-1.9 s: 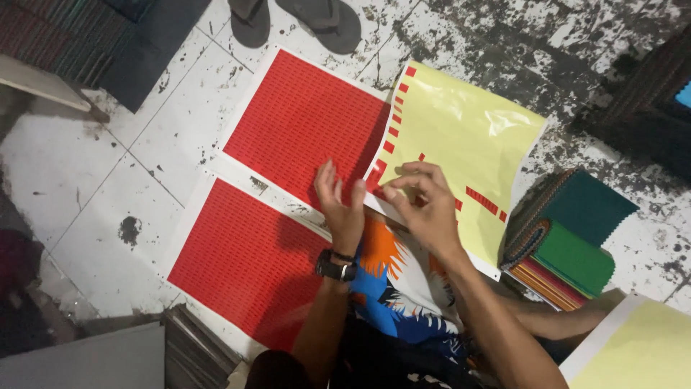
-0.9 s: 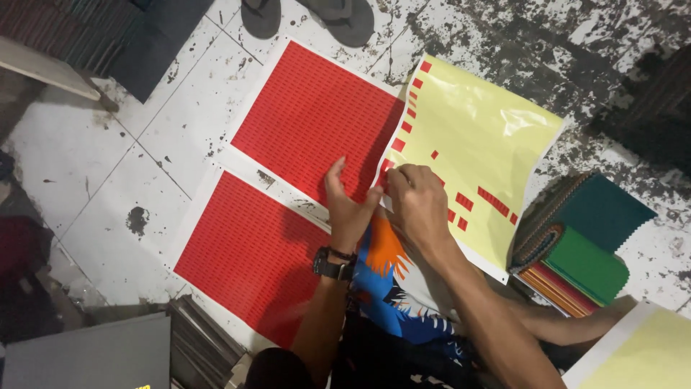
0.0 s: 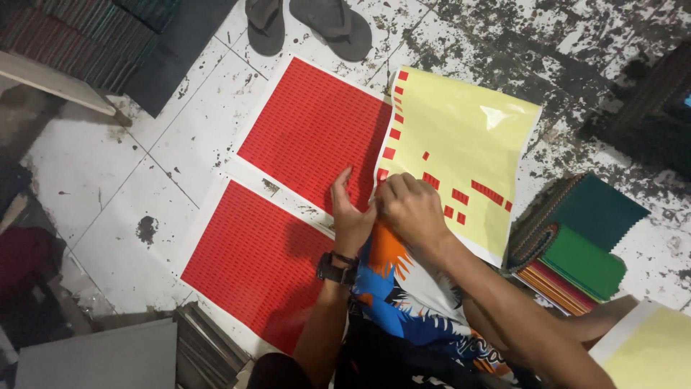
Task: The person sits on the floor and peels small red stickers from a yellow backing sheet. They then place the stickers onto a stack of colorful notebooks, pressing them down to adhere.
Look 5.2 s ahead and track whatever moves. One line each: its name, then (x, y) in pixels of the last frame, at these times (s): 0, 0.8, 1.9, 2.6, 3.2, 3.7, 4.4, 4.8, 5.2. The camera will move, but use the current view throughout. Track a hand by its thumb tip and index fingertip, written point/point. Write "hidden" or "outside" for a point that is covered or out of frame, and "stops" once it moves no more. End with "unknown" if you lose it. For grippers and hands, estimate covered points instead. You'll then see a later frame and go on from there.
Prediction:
yellow backing sheet with a few red stickers: (453, 159) (473, 151) (471, 154) (472, 153) (452, 151) stops
small red sticker: hidden hidden hidden hidden (549, 138) (688, 241) (604, 187) (592, 183) (593, 184)
small red sticker: hidden hidden hidden hidden (558, 148) outside hidden hidden hidden
small red sticker: hidden hidden hidden (388, 185) (511, 237) hidden hidden hidden hidden
left hand: (377, 200)/(350, 167) (397, 200)/(360, 167) (396, 200)/(359, 168) (387, 201)/(355, 166) (501, 165)/(530, 145) (672, 212)/(668, 237) (577, 199)/(579, 194) (576, 196)/(585, 183) (572, 196)/(584, 187)
right hand: (387, 190)/(389, 193) (395, 199)/(403, 177) (401, 184)/(403, 174) (387, 194)/(394, 181) (498, 237)/(531, 211) outside/(690, 245) (609, 197)/(602, 194) (593, 191)/(589, 193) (595, 202)/(602, 197)

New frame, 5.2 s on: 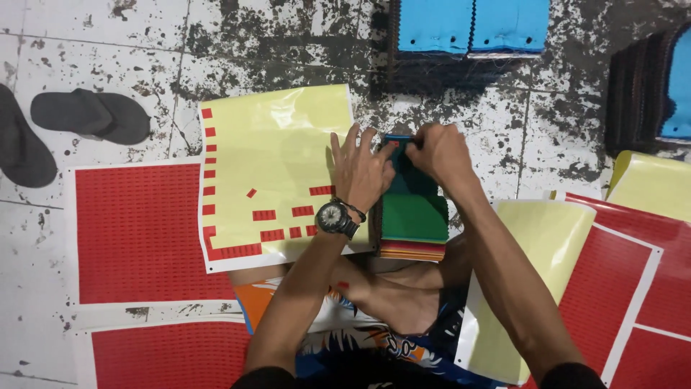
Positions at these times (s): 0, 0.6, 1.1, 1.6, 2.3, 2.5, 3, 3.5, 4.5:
small red sticker: hidden (382, 133) (392, 147) (393, 144) (393, 144) hidden hidden hidden hidden
left hand: (385, 163)/(390, 149) (373, 157)/(378, 121) (377, 162)/(392, 126) (383, 156)/(384, 152) (381, 157)/(391, 149) (383, 159)/(394, 148) (367, 156)/(379, 127) (379, 157)/(398, 138) (385, 158)/(391, 146)
right hand: (409, 153)/(414, 144) (409, 161)/(412, 163) (404, 153)/(403, 152) (401, 147)/(400, 149) (398, 149)/(404, 151) (402, 149)/(415, 144) (410, 147)/(417, 153) (398, 163)/(400, 160) (392, 153)/(404, 157)

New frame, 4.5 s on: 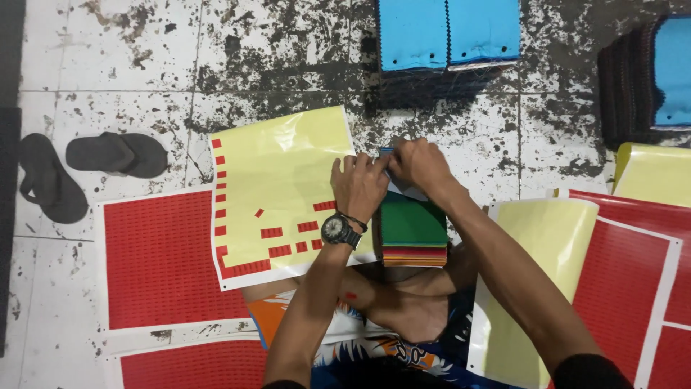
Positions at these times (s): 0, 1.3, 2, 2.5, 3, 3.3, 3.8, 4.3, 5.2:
small red sticker: hidden hidden hidden hidden hidden hidden hidden (389, 175) (389, 158)
small red sticker: hidden (362, 201) hidden hidden (367, 203) (368, 202) (381, 190) hidden hidden
left hand: (381, 170)/(386, 159) (360, 160)/(364, 141) (376, 167)/(378, 162) (380, 172)/(387, 161) (362, 163)/(369, 147) (376, 143)/(378, 131) (374, 130)/(399, 117) (387, 138)/(403, 125) (378, 168)/(379, 161)
right hand: (389, 166)/(401, 169) (393, 184)/(394, 171) (395, 159)/(394, 164) (397, 164)/(408, 160) (403, 160)/(407, 162) (394, 179)/(390, 170) (390, 180)/(385, 175) (389, 178)/(387, 177) (395, 161)/(395, 162)

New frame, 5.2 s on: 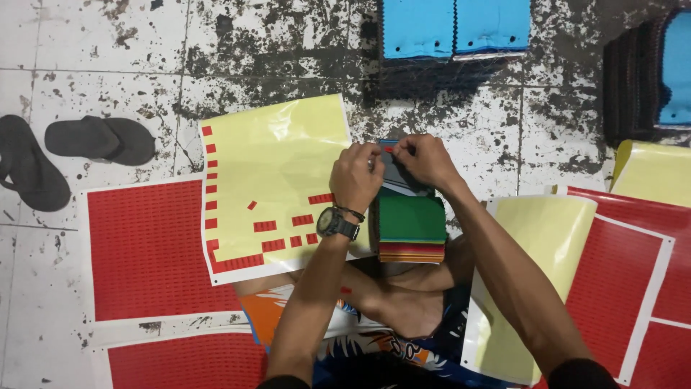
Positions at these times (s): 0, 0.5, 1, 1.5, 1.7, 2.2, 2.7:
small red sticker: hidden hidden (364, 194) (393, 165) (391, 150) stops
left hand: (377, 160)/(378, 153) (381, 163)/(385, 158) (364, 123)/(375, 118) (366, 122)/(369, 118) (379, 154)/(378, 148) (381, 162)/(385, 155) (380, 161)/(382, 146)
right hand: (394, 153)/(394, 154) (408, 153)/(405, 138) (402, 190)/(405, 178) (403, 170)/(399, 169) (397, 156)/(398, 157) (389, 153)/(398, 155) (409, 149)/(414, 153)

